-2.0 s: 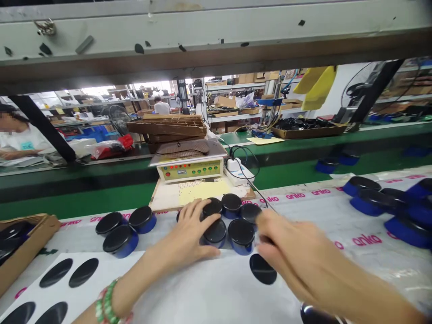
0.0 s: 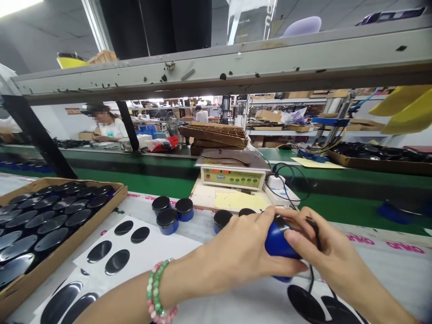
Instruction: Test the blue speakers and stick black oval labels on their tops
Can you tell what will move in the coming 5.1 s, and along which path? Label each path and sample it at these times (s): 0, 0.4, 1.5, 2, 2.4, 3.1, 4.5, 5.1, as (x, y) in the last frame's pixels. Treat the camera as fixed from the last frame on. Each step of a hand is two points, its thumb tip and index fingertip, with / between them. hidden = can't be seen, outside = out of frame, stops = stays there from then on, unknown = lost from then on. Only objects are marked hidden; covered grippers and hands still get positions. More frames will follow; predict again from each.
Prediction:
black test cable: (313, 274) (317, 280) (365, 302) (326, 269) (301, 277) (320, 298) (348, 269) (334, 274)
small blue speaker: (283, 238) (197, 222) (187, 226) stops
blue oval speaker: hidden (281, 260) (276, 212) (274, 220) (249, 228) (146, 217) stops
blue speaker with black top: hidden (273, 255) (273, 255) (273, 255) (273, 255) (266, 251) (257, 203) (257, 211)
left hand: (317, 273)/(298, 221) (200, 231)/(201, 211) (268, 234)/(257, 198) (272, 231)/(274, 198) (239, 233)/(243, 200) (188, 216)/(186, 198) (246, 188)/(258, 195) (248, 192)/(259, 196)
right hand: (281, 231)/(304, 243) (282, 241)/(295, 236) (282, 217)/(276, 203) (273, 208)/(291, 214) (257, 220)/(257, 210) (270, 252)/(266, 250) (316, 203)/(319, 227) (286, 219)/(287, 231)

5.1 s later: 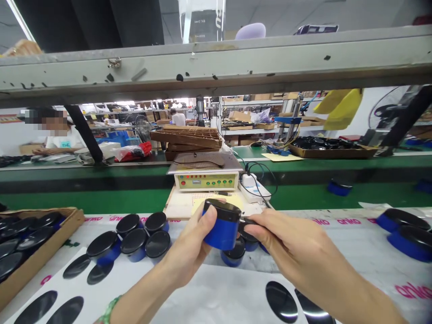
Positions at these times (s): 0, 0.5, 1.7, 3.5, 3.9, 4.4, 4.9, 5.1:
black test cable: (296, 283) (289, 287) hidden (308, 241) (303, 266) (248, 227) hidden hidden
blue speaker with black top: (221, 225) (222, 218) (221, 218) (213, 237) hidden hidden hidden hidden
blue oval speaker: (340, 187) (340, 187) (340, 187) (320, 187) (244, 224) (220, 228) (217, 222) (221, 217)
left hand: (212, 204)/(227, 203) (241, 239)/(221, 191) (225, 235)/(232, 201) (214, 250)/(218, 211) (222, 209)/(239, 200) (216, 203)/(227, 203) (238, 239)/(232, 199) (223, 231)/(246, 233)
right hand: (251, 227)/(254, 238) (246, 219)/(235, 222) (241, 227)/(235, 231) (314, 171)/(319, 169) (253, 200)/(271, 197) (256, 234)/(251, 237) (243, 216)/(233, 219) (243, 218)/(236, 225)

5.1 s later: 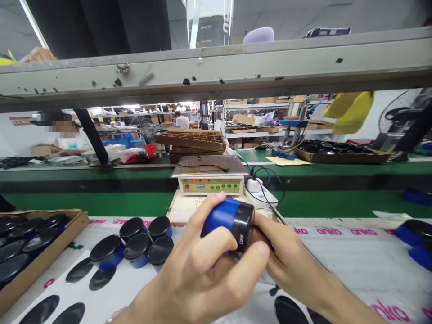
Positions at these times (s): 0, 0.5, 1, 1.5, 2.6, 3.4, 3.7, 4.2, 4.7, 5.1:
black test cable: hidden hidden hidden (373, 312) (335, 315) (309, 296) (303, 288) (300, 293) (293, 318) outside
blue speaker with black top: hidden hidden hidden (238, 259) (260, 242) (92, 218) hidden hidden hidden hidden
blue oval speaker: (228, 227) (227, 226) (242, 242) (288, 291) (274, 298) stops
blue speaker with black top: hidden hidden hidden (230, 230) (230, 230) (230, 230) (229, 229) (225, 228) (155, 219) (124, 228)
left hand: (231, 242)/(257, 248) (228, 240)/(252, 251) (252, 251)/(254, 212) outside/(295, 268) (276, 265)/(262, 213) (112, 215)/(105, 206) (127, 220)/(128, 214) (239, 252)/(235, 206) (161, 229)/(151, 202) (143, 230)/(132, 211)
right hand: (252, 229)/(244, 235) (250, 229)/(241, 234) (272, 246)/(271, 257) (299, 247)/(313, 247) (260, 234)/(251, 218) (235, 234)/(240, 225) (225, 231)/(230, 228) (226, 225)/(224, 214) (218, 218)/(219, 202) (239, 271)/(242, 257)

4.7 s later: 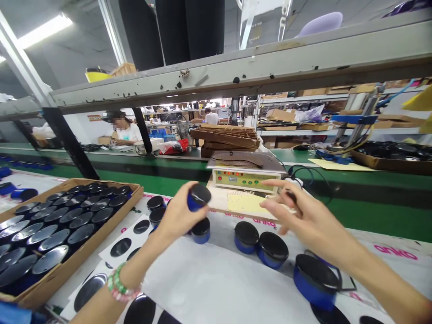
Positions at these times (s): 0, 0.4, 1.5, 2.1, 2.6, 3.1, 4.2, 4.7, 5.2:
black test cable: (341, 289) (366, 310) outside outside outside outside stops
blue oval speaker: (316, 281) (316, 281) (333, 248) (339, 254) stops
blue speaker with black top: (198, 198) (173, 202) stops
small blue speaker: (246, 238) (246, 238) hidden (265, 230) (262, 228) stops
blue speaker with black top: (272, 249) (271, 248) (288, 248) stops
small blue speaker: hidden hidden (303, 233) (304, 228) (298, 226) (305, 233) stops
black oval label: (332, 321) (332, 321) (332, 321) (332, 321) (332, 321) (332, 321) hidden (390, 297) (360, 210)
white label backing sheet: (209, 283) (209, 283) (209, 283) (209, 283) (209, 283) (209, 283) (210, 294) (186, 285) (186, 285)
left hand: (204, 206)/(197, 184) (188, 206)/(179, 190) (289, 274)/(291, 234) (272, 245)/(282, 226) (294, 268)/(289, 229) outside/(238, 280) outside/(247, 281) unknown
right hand: (263, 201)/(261, 190) (273, 257)/(277, 247) (316, 242)/(325, 246) (316, 236)/(329, 243) (301, 234)/(304, 231) outside outside outside/(408, 317) (355, 237)/(373, 225)

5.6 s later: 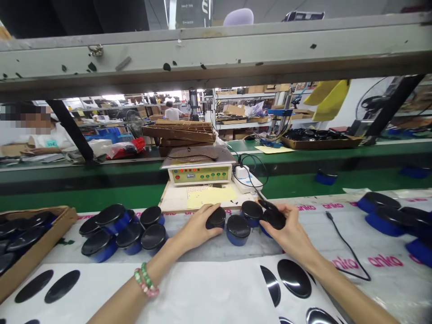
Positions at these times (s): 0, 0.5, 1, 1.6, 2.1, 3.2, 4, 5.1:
blue oval speaker: (271, 223) (259, 234) (226, 269) (216, 308) (216, 309) (218, 310) (163, 176) (136, 187)
small blue speaker: (216, 220) (215, 218) (215, 218) (215, 218) (215, 218) (215, 218) (207, 224) (122, 225)
black oval label: (270, 208) (273, 211) (219, 240) (217, 304) (216, 305) (218, 308) (164, 173) (135, 184)
left hand: (220, 228)/(221, 204) (274, 264)/(258, 205) (231, 299)/(225, 248) outside/(221, 289) outside/(219, 285) outside/(213, 263) (165, 183)/(162, 174) (107, 206)/(112, 199)
right hand: (261, 219)/(278, 210) (264, 227)/(287, 214) (222, 266)/(236, 243) (220, 276)/(234, 298) (219, 283)/(229, 301) (216, 285)/(229, 303) (204, 227)/(196, 220) (130, 220)/(139, 207)

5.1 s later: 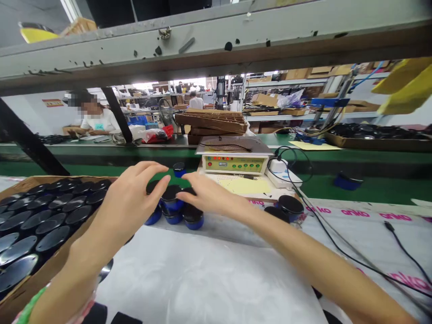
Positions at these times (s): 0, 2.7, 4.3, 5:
blue speaker with black top: (277, 215) (277, 215) (258, 258) (289, 229)
black oval label: hidden hidden (318, 239) (294, 205)
left hand: (169, 178)/(170, 174) (242, 253)/(254, 233) (267, 290)/(262, 248) (303, 255)/(294, 217)
right hand: (181, 194)/(185, 185) (326, 172)/(332, 166) (339, 230)/(333, 235) (313, 209)/(306, 213)

